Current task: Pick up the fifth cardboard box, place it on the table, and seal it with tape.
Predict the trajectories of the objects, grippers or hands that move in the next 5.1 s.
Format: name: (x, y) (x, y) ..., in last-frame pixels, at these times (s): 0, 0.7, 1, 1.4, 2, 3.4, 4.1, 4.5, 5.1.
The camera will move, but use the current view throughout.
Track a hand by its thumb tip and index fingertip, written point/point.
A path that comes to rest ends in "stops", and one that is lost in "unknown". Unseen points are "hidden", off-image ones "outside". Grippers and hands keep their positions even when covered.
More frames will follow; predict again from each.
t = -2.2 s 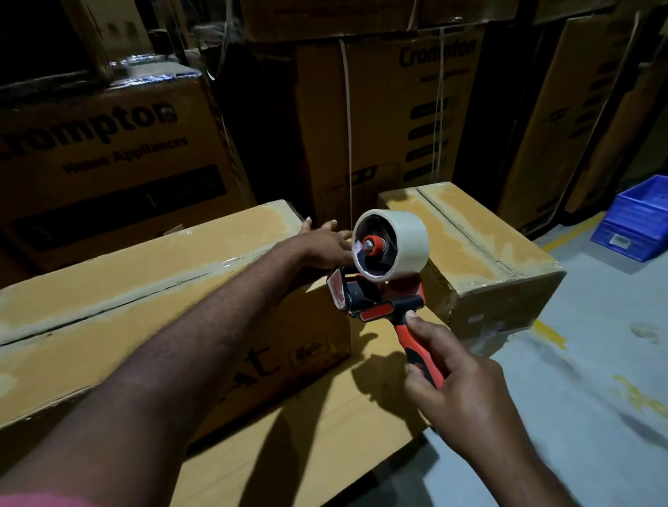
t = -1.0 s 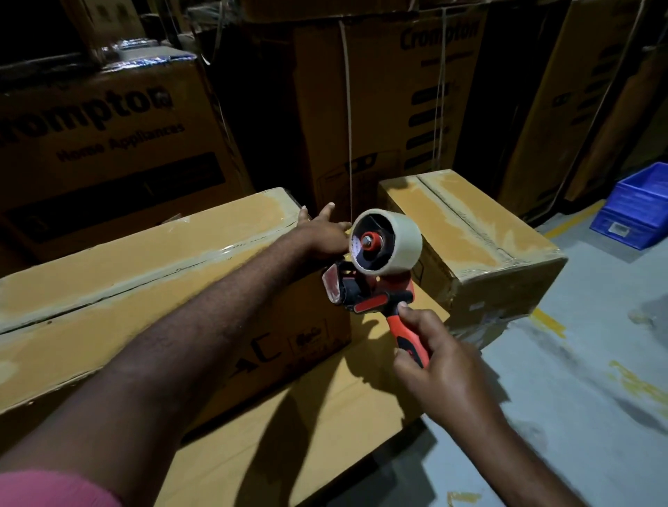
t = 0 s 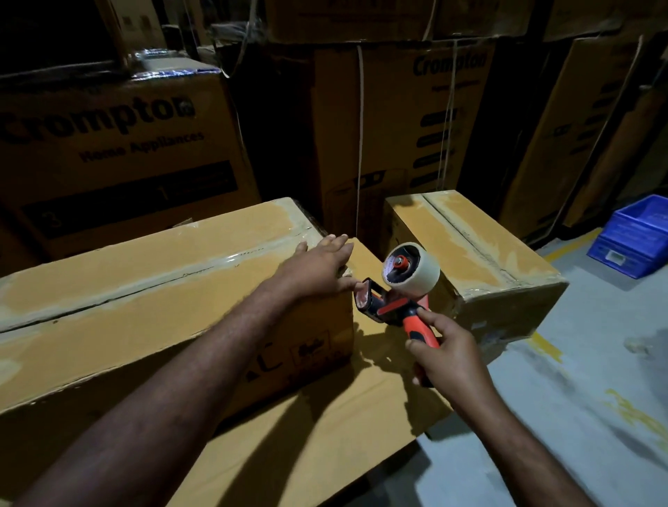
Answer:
red tape dispenser: (402, 298) (325, 319) (325, 318) (316, 286) stops
left hand: (361, 283)/(352, 238) (300, 311)/(279, 247) (294, 310)/(277, 248) (281, 291)/(258, 240) (262, 268)/(257, 231) (249, 212)/(247, 204) (258, 204)/(256, 212) (252, 207)/(262, 211) (248, 206)/(256, 214)
right hand: (408, 342)/(415, 307) (323, 343)/(331, 323) (324, 345)/(332, 329) (251, 290)/(261, 262) (262, 283)/(274, 262) (263, 281)/(266, 256) (262, 257)/(266, 242) (267, 273)/(275, 250) (244, 255)/(249, 253)

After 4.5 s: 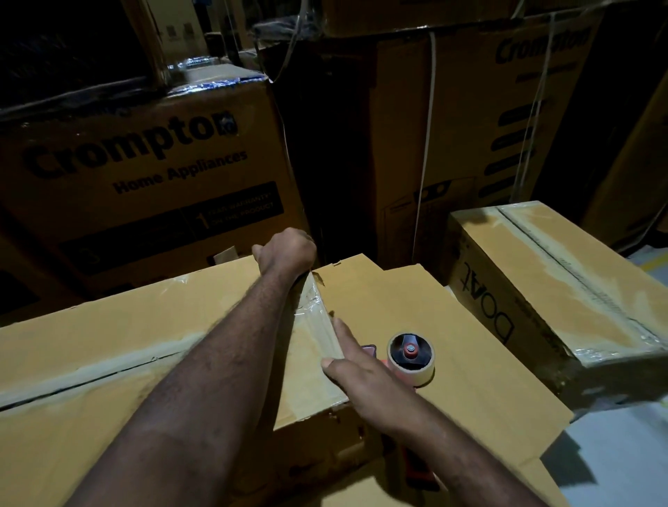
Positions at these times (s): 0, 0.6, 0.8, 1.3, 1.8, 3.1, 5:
boAt printed cardboard box: (157, 376) (157, 376) (157, 376) (157, 376) (157, 376) (138, 437) hidden
left hand: (303, 242)/(314, 245) (298, 241)/(307, 248) (298, 242)/(305, 251) (305, 244)/(304, 230) (297, 391)/(272, 324) outside/(141, 496) unknown
right hand: (330, 353)/(338, 312) (299, 324)/(302, 309) (311, 337)/(305, 338) (330, 396)/(343, 344) (347, 397)/(345, 360) (241, 333)/(250, 287) unknown

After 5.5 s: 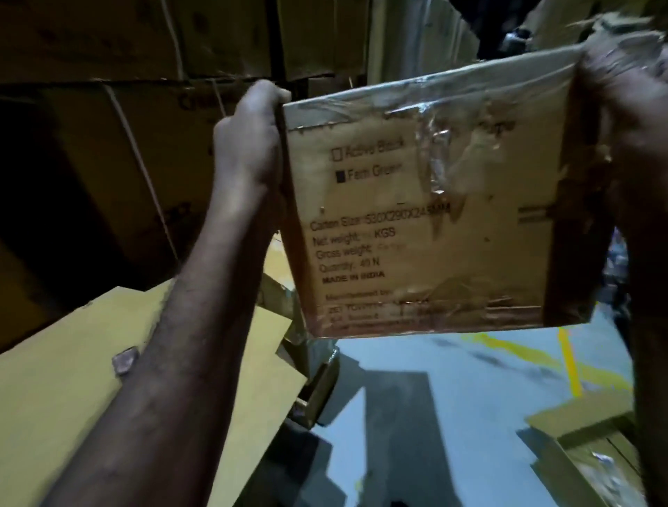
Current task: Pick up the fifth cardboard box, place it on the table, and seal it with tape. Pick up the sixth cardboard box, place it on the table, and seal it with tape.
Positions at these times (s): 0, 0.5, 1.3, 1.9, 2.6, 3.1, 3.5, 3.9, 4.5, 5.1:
boAt printed cardboard box: hidden hidden (429, 334) (395, 359) (391, 354) (391, 354) (391, 354) hidden hidden hidden

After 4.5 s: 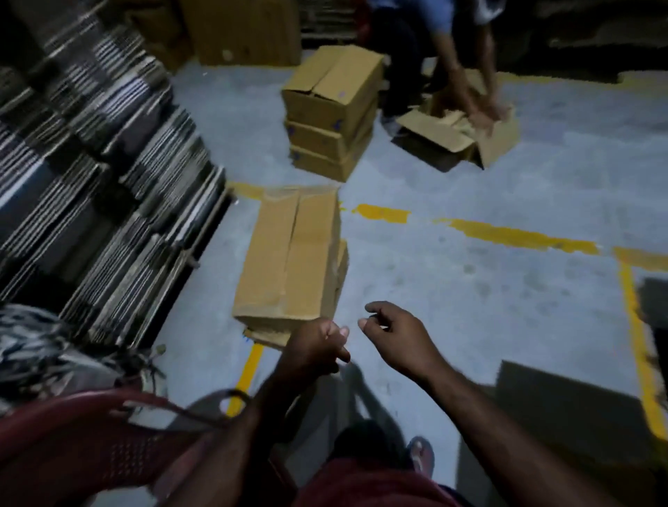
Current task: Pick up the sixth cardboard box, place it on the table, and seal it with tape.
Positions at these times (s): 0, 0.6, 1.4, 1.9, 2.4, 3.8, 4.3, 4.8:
plain cardboard box with torn flap edges: (290, 256) (290, 256) (295, 237) (321, 235) (450, 223) hidden hidden hidden
left hand: (348, 328)/(338, 350) (256, 283)/(261, 285) (253, 264)/(244, 260) (256, 158)/(252, 167) (411, 35)/(402, 53) unknown
right hand: (362, 319)/(365, 307) (313, 297)/(323, 297) (303, 278)/(316, 264) (340, 171)/(362, 153) (579, 111)/(661, 78) unknown

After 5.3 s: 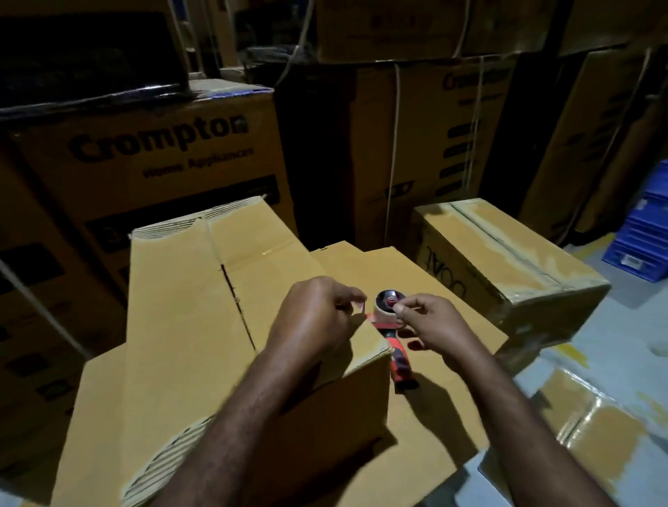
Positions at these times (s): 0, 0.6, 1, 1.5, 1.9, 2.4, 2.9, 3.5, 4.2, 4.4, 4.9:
red tape dispenser: (389, 329) (380, 318) (366, 210) (245, 237) (174, 277) (175, 284) (184, 266) (216, 246) (189, 224) (182, 203) (190, 203)
left hand: (350, 304)/(363, 287) (349, 288)/(353, 289) (297, 256)/(303, 292) (145, 316)/(140, 289) (35, 279)/(146, 297) (64, 265)/(141, 286) (134, 283)/(152, 278) (174, 249)/(198, 264) (170, 242)/(185, 240) (175, 211)/(188, 212) (187, 205)/(189, 199)
right hand: (397, 306)/(394, 310) (380, 337)/(382, 340) (371, 267)/(380, 233) (265, 323)/(269, 267) (213, 367)/(214, 305) (222, 378)/(207, 308) (215, 374)/(206, 318) (253, 346)/(246, 283) (223, 294)/(206, 235) (207, 263)/(205, 214) (204, 247)/(207, 211)

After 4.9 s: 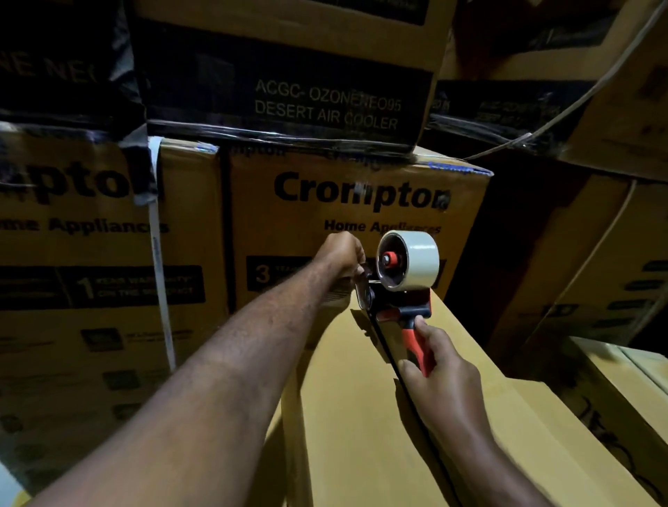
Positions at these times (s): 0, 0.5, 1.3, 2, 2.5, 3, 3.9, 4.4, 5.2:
red tape dispenser: (401, 295) (397, 298) (400, 305) (423, 362) hidden hidden outside outside outside
left hand: (354, 271)/(360, 266) (363, 275)/(367, 270) (370, 282)/(358, 290) (370, 282)/(357, 291) unknown
right hand: (402, 359)/(419, 312) (399, 363)/(415, 315) (404, 363)/(417, 317) (433, 447)/(437, 373) unknown

